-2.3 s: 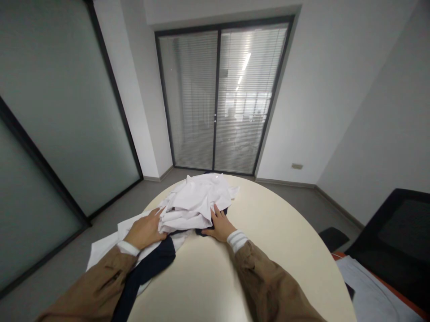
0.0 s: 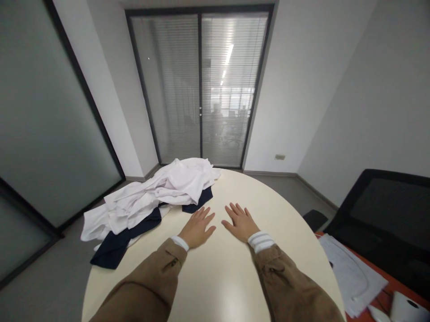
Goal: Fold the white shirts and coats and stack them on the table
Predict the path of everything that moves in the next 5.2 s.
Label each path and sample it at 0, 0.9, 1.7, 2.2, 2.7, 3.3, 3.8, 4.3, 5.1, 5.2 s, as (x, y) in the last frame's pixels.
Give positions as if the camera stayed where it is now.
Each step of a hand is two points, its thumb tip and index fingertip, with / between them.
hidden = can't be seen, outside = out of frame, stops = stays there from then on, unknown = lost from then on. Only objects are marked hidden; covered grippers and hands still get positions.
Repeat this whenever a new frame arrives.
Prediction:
white button-up shirt: (186, 180) (185, 181) (185, 207) (201, 206) (202, 204) (203, 208) (207, 210) (212, 220) (221, 226) (220, 226)
left hand: (214, 227)/(215, 214) (198, 210)/(194, 198) (229, 240)/(224, 209) (223, 234)/(223, 230) (220, 241)/(221, 227) (223, 234)/(223, 236) (224, 258)/(226, 237) (239, 279)/(246, 269) (228, 266)/(232, 251) (225, 266)/(229, 250)

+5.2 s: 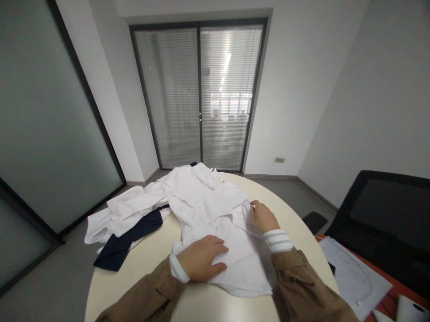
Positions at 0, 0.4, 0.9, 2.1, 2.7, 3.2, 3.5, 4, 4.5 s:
white button-up shirt: (220, 228) (221, 228) (220, 228) (222, 229) (220, 237) (217, 243) (215, 244) (216, 238) (218, 234)
left hand: (224, 265)/(228, 250) (198, 234)/(200, 227) (187, 224)/(181, 231) (179, 219)/(176, 219) (172, 219)/(172, 215) (175, 212)/(173, 209) (174, 211)/(172, 203) (176, 210)/(175, 206) (178, 211)/(180, 201)
right hand: (251, 209)/(250, 205) (218, 269)/(216, 221) (210, 282)/(200, 237) (188, 284)/(187, 279) (196, 303)/(192, 248) (196, 294)/(189, 263) (243, 198)/(245, 194) (249, 194)/(247, 200) (248, 199)/(244, 195)

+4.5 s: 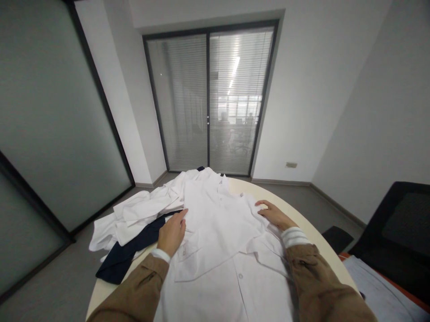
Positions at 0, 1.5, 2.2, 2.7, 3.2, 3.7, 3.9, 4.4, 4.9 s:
white button-up shirt: (226, 250) (228, 250) (229, 249) (232, 250) (232, 251) (233, 252) (232, 254) (234, 257) (236, 260)
left hand: (183, 221)/(186, 210) (189, 237)/(195, 238) (189, 235)/(194, 227) (194, 228)/(189, 236) (191, 228)/(188, 229) (194, 229)/(194, 222) (193, 218)/(196, 221) (200, 215)/(198, 209) (200, 209)/(199, 211)
right hand: (259, 211)/(255, 205) (258, 210)/(259, 209) (268, 208)/(266, 210) unknown

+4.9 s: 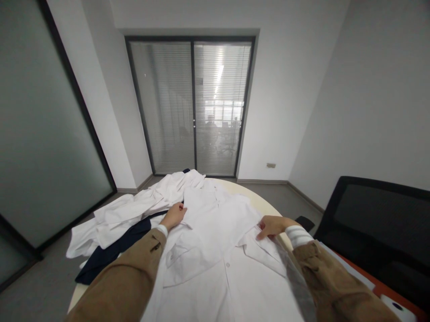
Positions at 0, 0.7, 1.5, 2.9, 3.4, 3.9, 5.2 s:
white button-up shirt: (216, 250) (216, 252) (215, 251) (218, 240) (219, 242) (221, 247) (219, 247)
left hand: (185, 208)/(184, 210) (179, 212)/(178, 203) (193, 247)/(198, 242) (190, 240)/(198, 231) (192, 239)/(192, 239) (191, 243)/(188, 242) (185, 245)/(182, 244)
right hand: (260, 240)/(264, 237) (255, 227)/(265, 229) (244, 209)/(248, 212) (248, 195)/(249, 197) (250, 197)/(253, 205) (260, 204)/(264, 213) (252, 202)/(250, 198)

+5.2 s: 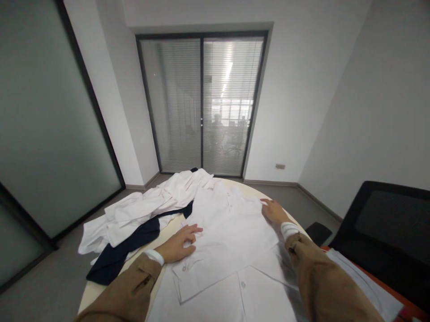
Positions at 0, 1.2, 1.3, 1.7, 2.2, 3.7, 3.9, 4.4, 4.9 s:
white button-up shirt: (229, 252) (228, 244) (228, 244) (228, 245) (230, 254) (244, 258) (247, 259) (248, 260) (251, 261)
left hand: (194, 249)/(192, 248) (190, 249)/(191, 251) (190, 250)/(190, 250) (187, 242)/(191, 237) (186, 240)/(184, 235) (215, 227)/(222, 217) (226, 239)/(229, 224) (224, 268)/(217, 269) (237, 258)/(229, 265)
right hand: (264, 206)/(262, 201) (259, 201)/(259, 202) (262, 199)/(261, 200) (260, 198)/(259, 196) (218, 219)/(224, 214) (223, 212)/(216, 208) (227, 209)/(221, 208) (213, 226)/(218, 209) (221, 216)/(221, 210)

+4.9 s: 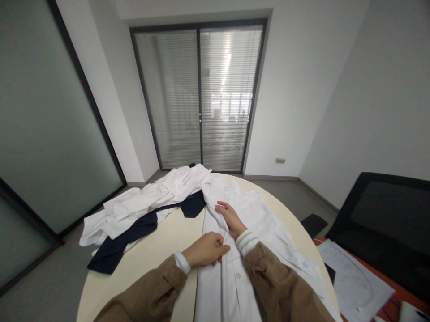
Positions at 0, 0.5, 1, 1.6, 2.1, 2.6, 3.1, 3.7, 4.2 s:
left hand: (230, 246)/(222, 252) (227, 268)/(231, 261) (227, 288)/(234, 290) (238, 276)/(241, 280) (243, 305)/(241, 287) (241, 310)/(237, 291) (240, 305)/(236, 291) (228, 279)/(236, 249) (217, 246)/(220, 226)
right hand: (216, 207)/(217, 202) (214, 210)/(216, 204) (218, 206)/(217, 203) (219, 205)/(218, 203) (215, 211)/(218, 203) (225, 213)/(222, 204) (227, 213)/(224, 207) (228, 215)/(224, 207) (223, 203)/(221, 203)

